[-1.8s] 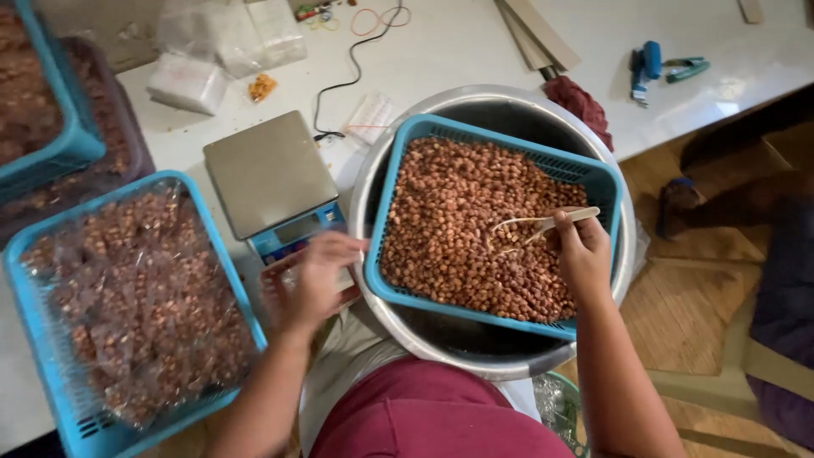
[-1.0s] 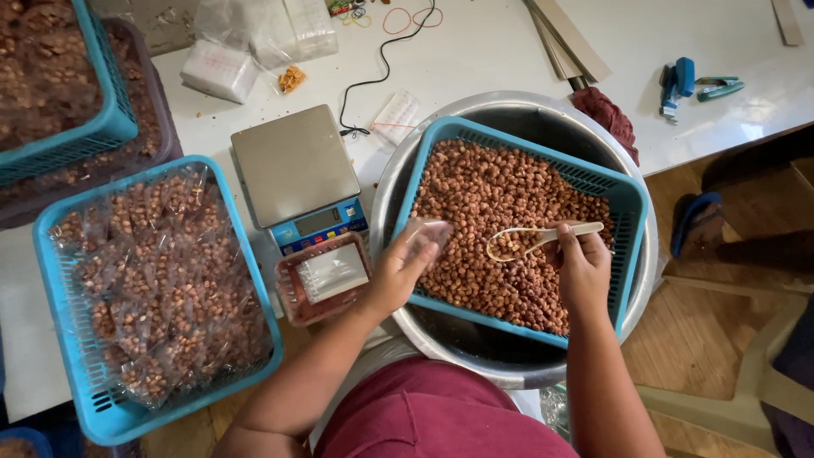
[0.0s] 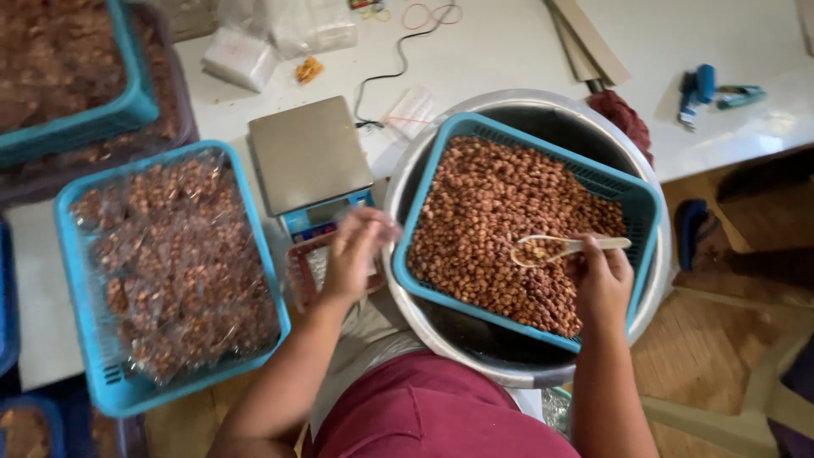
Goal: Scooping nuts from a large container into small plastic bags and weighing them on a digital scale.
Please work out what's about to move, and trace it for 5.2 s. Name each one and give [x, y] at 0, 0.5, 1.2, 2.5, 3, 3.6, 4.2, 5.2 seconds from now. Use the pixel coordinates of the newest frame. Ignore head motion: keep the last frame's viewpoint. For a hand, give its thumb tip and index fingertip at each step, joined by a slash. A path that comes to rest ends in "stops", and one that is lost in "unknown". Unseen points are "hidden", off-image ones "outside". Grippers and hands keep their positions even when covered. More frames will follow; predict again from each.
cream plastic soup spoon: [566, 247] [552, 243] [570, 220] [599, 222] [584, 259] [578, 241] [551, 233] [569, 206]
small clear plastic bag: [375, 230] [400, 250] [467, 256] [488, 256] [320, 157] [313, 162] stops
small clear plastic bag: hidden hidden hidden hidden hidden [353, 258] [445, 256] [503, 245]
left hand: [374, 221]/[382, 215] [407, 242]/[407, 240] [469, 244]/[486, 237] [497, 263]/[509, 235] [340, 178]/[329, 144] [349, 267]/[350, 244] [462, 273]/[458, 240] [505, 270]/[511, 239]
right hand: [589, 240]/[582, 237] [576, 234]/[566, 234] [601, 209]/[585, 210] [629, 233]/[612, 230] [600, 253]/[595, 258] [605, 232]/[592, 235] [571, 220]/[562, 226] [597, 196]/[580, 198]

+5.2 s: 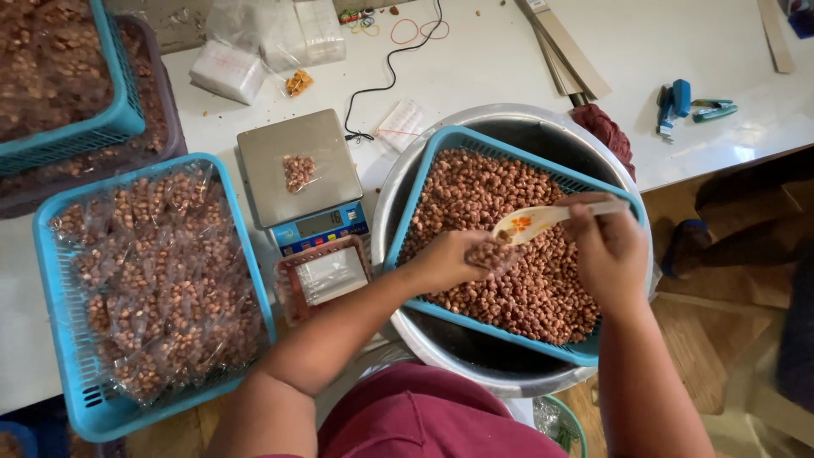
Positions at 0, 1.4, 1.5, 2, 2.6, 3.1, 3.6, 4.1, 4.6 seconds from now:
cream plastic soup spoon: [552, 216] [549, 246] [548, 248] [568, 247] [567, 265] [557, 261] [573, 254] [553, 260] [566, 258]
small clear plastic bag: [300, 172] [300, 172] [300, 172] [300, 172] [319, 177] [474, 286] [403, 232] [288, 151] hidden
small clear plastic bag: [490, 254] [458, 271] [470, 276] [435, 241] [278, 157] [278, 157] [278, 157] [291, 146] [308, 131]
left hand: [493, 279]/[498, 248] [469, 293]/[476, 254] [471, 307]/[479, 257] [438, 226]/[460, 232] [321, 171]/[322, 169] [476, 314]/[486, 264] [401, 233]/[413, 229] [313, 157]/[291, 133] [315, 121]/[294, 110]
right hand: [578, 206]/[563, 209] [578, 244]/[565, 239] [574, 256]/[563, 247] [593, 253]/[586, 248] [595, 264]/[586, 260] [592, 253]/[575, 251] [604, 248]/[593, 247] [575, 256]/[569, 255] [592, 253]/[581, 252]

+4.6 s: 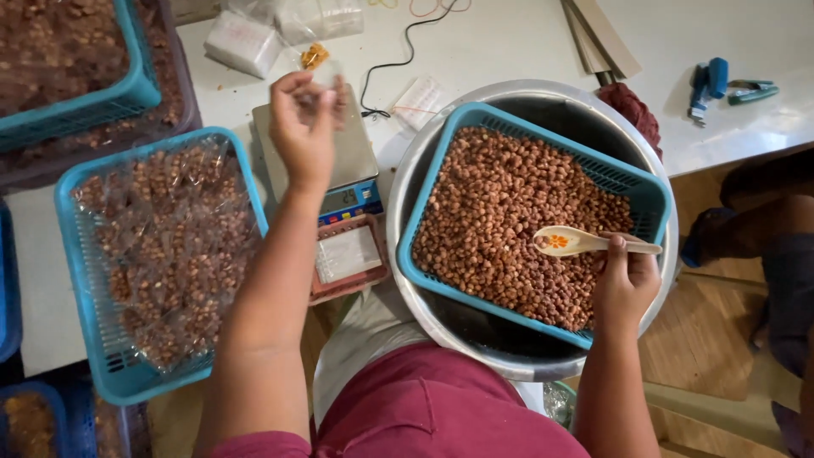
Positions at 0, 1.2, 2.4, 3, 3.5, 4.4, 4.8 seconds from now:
cream plastic soup spoon: [589, 242] [570, 229] [585, 250] [590, 253] [569, 238] [630, 292] [578, 287]
small clear plastic bag: hidden [296, 154] [189, 202] hidden hidden hidden hidden
small clear plastic bag: [328, 102] [480, 258] [194, 199] hidden hidden hidden hidden
small clear plastic bag: hidden hidden hidden [348, 248] [385, 232] [474, 259] [317, 168]
left hand: [335, 92]/[313, 79] [488, 276]/[498, 239] [218, 202]/[190, 183] [349, 276]/[356, 263] [377, 221]/[388, 228] [471, 234]/[491, 233] [331, 168]/[328, 148]
right hand: [617, 238]/[605, 236] [603, 240]/[592, 229] [613, 245]/[610, 241] [601, 251]/[595, 248] [592, 227]/[579, 228] [667, 292]/[660, 295] [612, 301]/[602, 298]

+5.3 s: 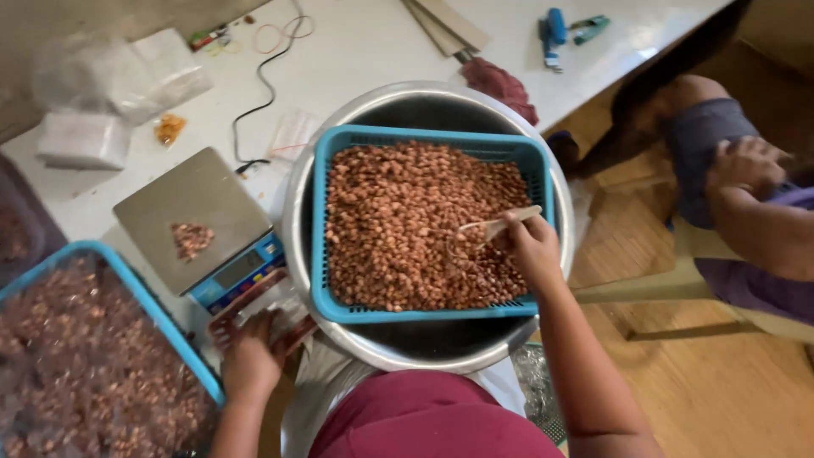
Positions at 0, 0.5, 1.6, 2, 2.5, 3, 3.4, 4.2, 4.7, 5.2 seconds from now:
cream plastic soup spoon: [496, 226] [485, 233] [470, 198] [502, 223] [508, 213] [531, 206] [506, 224] [444, 217] [421, 211] [482, 202]
small clear plastic bag: [192, 239] [192, 239] [192, 239] [204, 251] [216, 263] [42, 344] hidden hidden hidden hidden
small clear plastic bag: [272, 309] [285, 297] [417, 257] [194, 202] [187, 208] stops
small clear plastic bag: hidden hidden hidden hidden hidden hidden [276, 307] [376, 279] [391, 264] [271, 235]
left hand: [280, 342]/[273, 309] [291, 284]/[290, 292] [425, 264]/[433, 240] [199, 192]/[205, 191] [190, 261]/[192, 258] [94, 330]/[20, 321] [279, 338]/[286, 310] [394, 288]/[388, 271] [400, 278]/[384, 250] [277, 229]/[274, 218]
right hand: [509, 215]/[505, 226] [505, 217]/[494, 222] [494, 180]/[484, 184] [521, 209]/[515, 211] [523, 212]/[517, 191] [552, 188]/[555, 190] [515, 222]/[514, 213] [465, 195]/[455, 199] [439, 194]/[429, 197] [501, 187]/[498, 186]

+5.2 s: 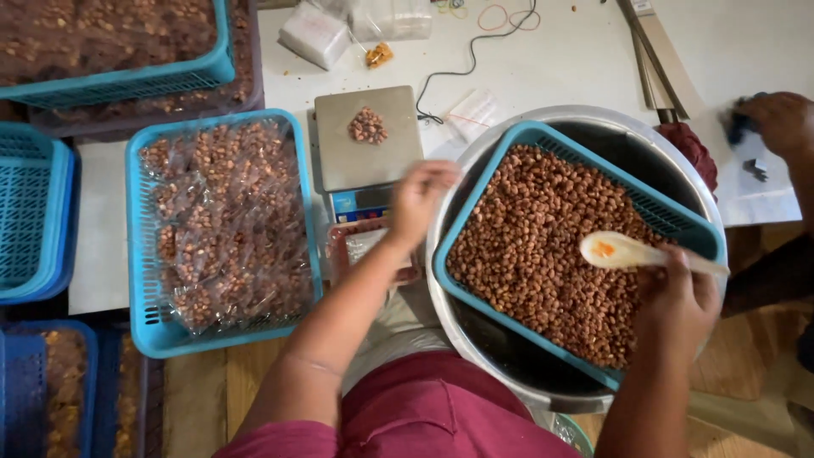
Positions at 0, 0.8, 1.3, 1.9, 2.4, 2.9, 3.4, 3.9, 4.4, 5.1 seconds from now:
cream plastic soup spoon: [642, 256] [649, 291] [656, 299] [657, 303] [629, 304] [616, 296] [631, 304] [635, 304] [631, 305] [640, 301]
small clear plastic bag: [368, 126] [498, 236] [510, 265] [510, 280] [368, 119] [357, 114] [357, 114] [357, 114] [357, 114] [406, 126]
small clear plastic bag: [436, 182] [362, 146] [362, 146] [362, 146] [384, 159] [408, 173] [510, 277] [512, 285] [500, 294] hidden
left hand: [447, 179]/[450, 169] [488, 210]/[489, 212] [504, 252]/[514, 245] [507, 248]/[527, 265] [378, 104]/[378, 103] [388, 159]/[389, 154] [507, 259]/[507, 262] [515, 267]/[519, 269] [510, 268]/[523, 278] [406, 115]/[389, 88]
right hand: [675, 251]/[669, 249] [680, 291]/[666, 288] [686, 300]/[674, 296] [688, 304]/[675, 303] [657, 304]/[656, 303] [645, 294]/[635, 295] [663, 306]/[653, 305] [668, 305]/[654, 304] [661, 305]/[651, 302] [675, 303]/[664, 297]

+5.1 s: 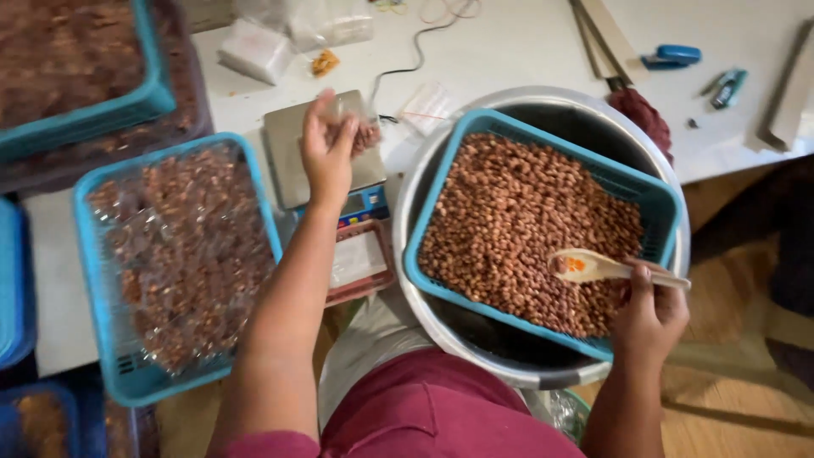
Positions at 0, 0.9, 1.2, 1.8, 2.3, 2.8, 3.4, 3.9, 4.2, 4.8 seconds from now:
cream plastic soup spoon: [610, 270] [603, 249] [621, 264] [630, 272] [651, 290] [635, 287] [653, 284] [664, 282] [587, 261] [590, 243]
small clear plastic bag: [354, 130] [476, 276] [329, 172] [329, 165] [329, 165] [329, 165] [142, 193] [198, 178] hidden hidden
small clear plastic bag: hidden [312, 149] [312, 149] [447, 227] [492, 264] [321, 142] [304, 142] stops
left hand: [353, 119]/[331, 94] [484, 270]/[495, 271] [362, 171]/[359, 168] [437, 204]/[459, 203] [490, 228]/[498, 241] [331, 136]/[331, 133] [138, 185]/[129, 183] [222, 190]/[189, 168] [357, 271]/[360, 255] [348, 230]/[356, 238]
right hand: [644, 267]/[633, 263] [635, 244]/[625, 240] [651, 259]/[641, 255] [663, 268]/[650, 267] [683, 290]/[668, 288] [666, 284]/[652, 282] unknown

